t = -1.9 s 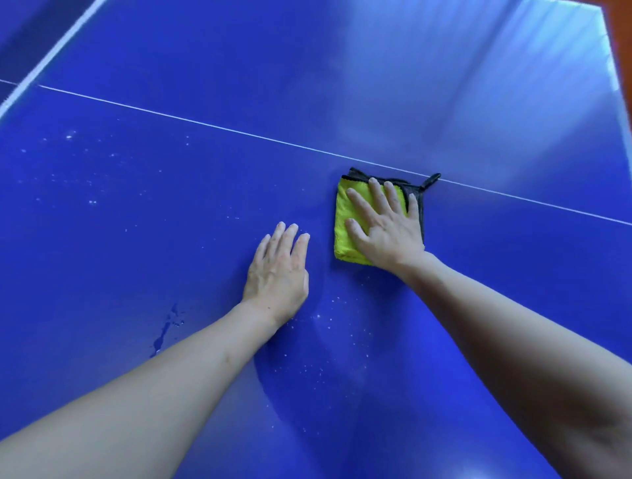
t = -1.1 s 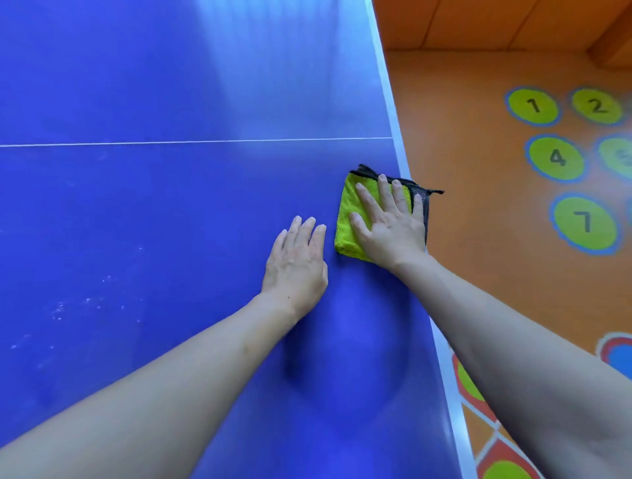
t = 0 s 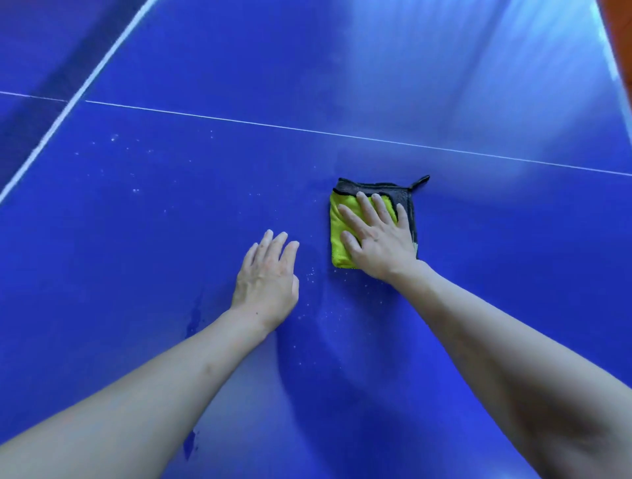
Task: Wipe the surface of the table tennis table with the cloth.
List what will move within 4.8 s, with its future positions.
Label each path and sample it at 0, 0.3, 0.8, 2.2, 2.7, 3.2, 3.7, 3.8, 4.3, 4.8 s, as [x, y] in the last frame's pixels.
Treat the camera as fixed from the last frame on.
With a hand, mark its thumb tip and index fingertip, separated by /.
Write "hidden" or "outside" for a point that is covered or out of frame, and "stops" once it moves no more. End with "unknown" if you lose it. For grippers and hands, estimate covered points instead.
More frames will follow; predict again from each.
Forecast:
yellow-green and gray cloth: [373, 225] [430, 242] outside [348, 256] [558, 311] outside [502, 338] [452, 324] [338, 296] [520, 351]
left hand: [288, 272]/[290, 240] [355, 289]/[354, 255] [552, 339]/[554, 300] [266, 319]/[268, 283] [448, 354]/[450, 313] [584, 395]/[585, 352] [391, 364]/[393, 326] [346, 360]/[348, 321] [239, 365]/[242, 329] [391, 393]/[393, 349]
right hand: [345, 230]/[344, 205] [404, 245]/[400, 219] [619, 310]/[617, 279] [322, 265]/[322, 238] [532, 318]/[521, 285] outside [469, 344]/[460, 306] [420, 331]/[416, 296] [309, 310]/[311, 278] [493, 358]/[485, 322]

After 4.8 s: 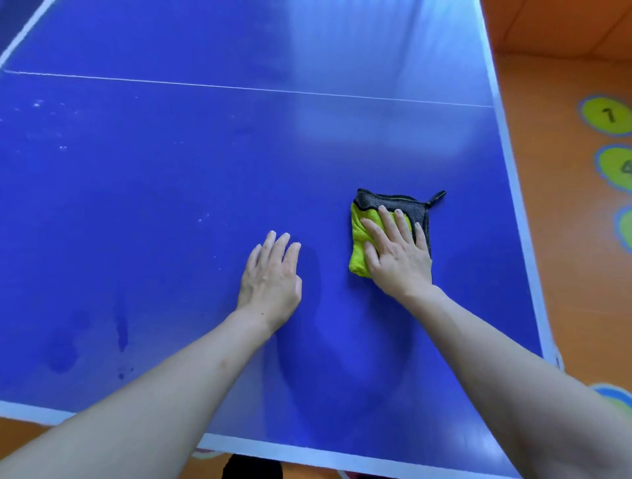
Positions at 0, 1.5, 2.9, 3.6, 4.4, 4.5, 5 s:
yellow-green and gray cloth: [390, 236] [231, 255] [518, 324] [239, 294] [393, 345] [445, 355] [521, 396]
left hand: [289, 275]/[291, 244] [149, 312]/[150, 280] [414, 353]/[416, 316] [146, 380]/[149, 342] [293, 409]/[296, 366] [344, 417]/[348, 375] [433, 439]/[436, 396]
right hand: [371, 244]/[367, 220] [202, 268]/[205, 242] [492, 326]/[488, 296] [206, 305]/[214, 279] [373, 357]/[365, 329] [426, 364]/[417, 336] [492, 400]/[488, 370]

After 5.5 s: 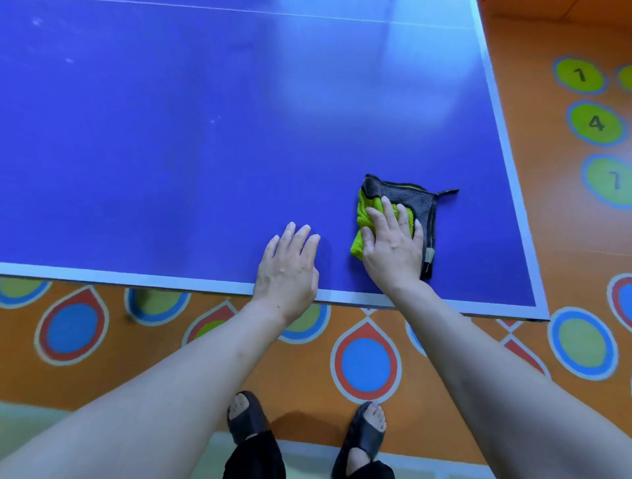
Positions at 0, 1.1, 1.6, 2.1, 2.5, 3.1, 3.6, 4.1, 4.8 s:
yellow-green and gray cloth: [396, 225] [388, 279] [413, 277] [263, 256] [263, 251] [228, 194] [233, 150] [245, 81] [262, 16]
left hand: [308, 265]/[311, 237] [287, 323]/[287, 288] [306, 342]/[303, 307] [203, 334]/[201, 300] [183, 302]/[184, 273] [159, 217]/[164, 195] [174, 161]/[179, 143] [185, 89]/[190, 75] [207, 47]/[210, 35]
right hand: [367, 230]/[370, 212] [374, 293]/[368, 280] [387, 283]/[381, 269] [265, 273]/[241, 279] [232, 254]/[244, 228] [205, 204]/[206, 175] [212, 159]/[210, 135] [226, 87]/[224, 69] [245, 17]/[242, 6]

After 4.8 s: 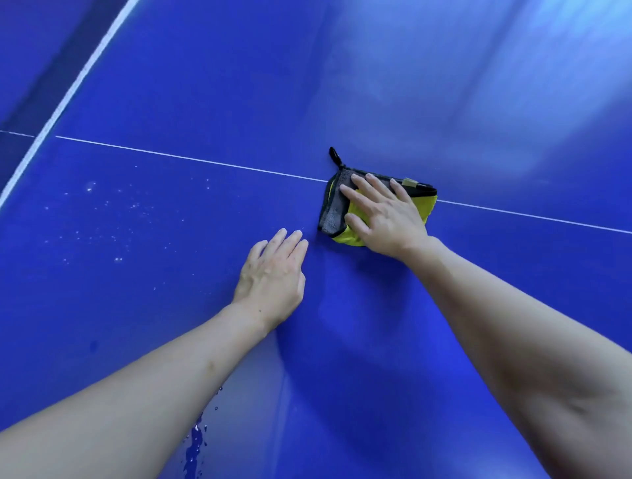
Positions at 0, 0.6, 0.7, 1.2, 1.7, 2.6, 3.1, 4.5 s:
yellow-green and gray cloth: [374, 206] [363, 242] [356, 262] [278, 454] outside [229, 464] [288, 253] outside
left hand: [294, 268]/[299, 240] [286, 312]/[289, 277] [282, 321]/[285, 284] outside/[193, 465] outside outside [204, 306]/[208, 277] outside
right hand: [350, 212]/[345, 184] [338, 252]/[332, 222] [329, 275]/[323, 242] [244, 475]/[240, 422] outside [195, 472]/[200, 419] [260, 254]/[263, 225] outside

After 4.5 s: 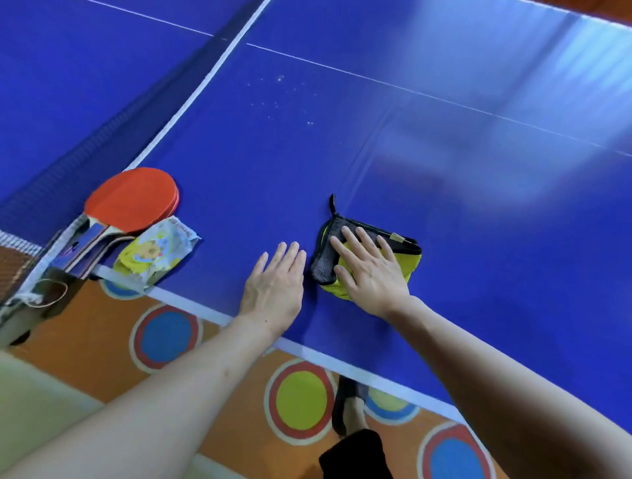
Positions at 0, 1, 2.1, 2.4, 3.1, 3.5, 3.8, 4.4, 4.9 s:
yellow-green and gray cloth: [363, 259] [334, 267] [387, 89] [375, 99] [293, 234] [249, 317] [249, 314] [285, 218] [322, 125]
left hand: [297, 271]/[299, 244] [273, 265]/[274, 237] [351, 109]/[354, 93] [335, 121]/[337, 104] [223, 258]/[231, 231] [173, 331]/[185, 297] [173, 323]/[183, 288] [216, 226]/[225, 203] [272, 121]/[274, 106]
right hand: [338, 264]/[335, 236] [311, 269]/[310, 242] [370, 85]/[369, 76] [358, 99]/[357, 87] [266, 237]/[267, 212] [221, 326]/[222, 291] [220, 313]/[225, 281] [265, 214]/[266, 194] [308, 121]/[306, 109]

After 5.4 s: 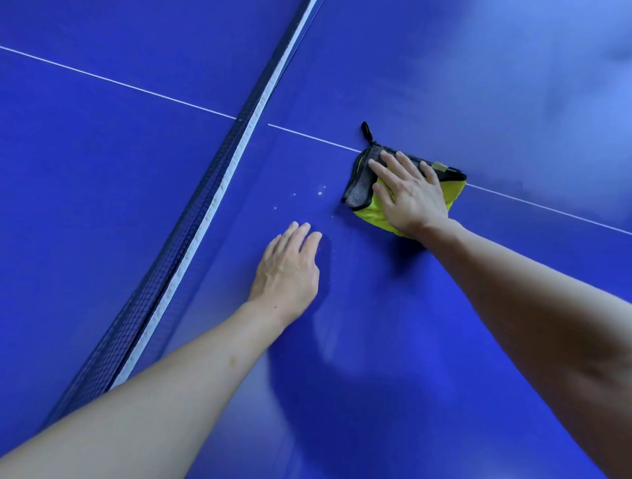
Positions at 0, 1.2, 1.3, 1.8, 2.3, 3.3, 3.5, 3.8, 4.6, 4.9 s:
yellow-green and gray cloth: [401, 190] outside outside outside [305, 376] [328, 157] [307, 197] [270, 273] [281, 157] [249, 221]
left hand: [307, 260]/[312, 233] outside outside outside [212, 437]/[221, 402] [236, 255]/[237, 231] [218, 278]/[221, 253] [192, 295]/[196, 269] [162, 289]/[175, 267] [138, 334]/[157, 315]
right hand: [378, 183]/[374, 162] outside outside outside [278, 380]/[269, 344] [300, 155]/[300, 135] [274, 198]/[281, 173] [229, 287]/[242, 249] [246, 156]/[256, 134] [212, 228]/[224, 199]

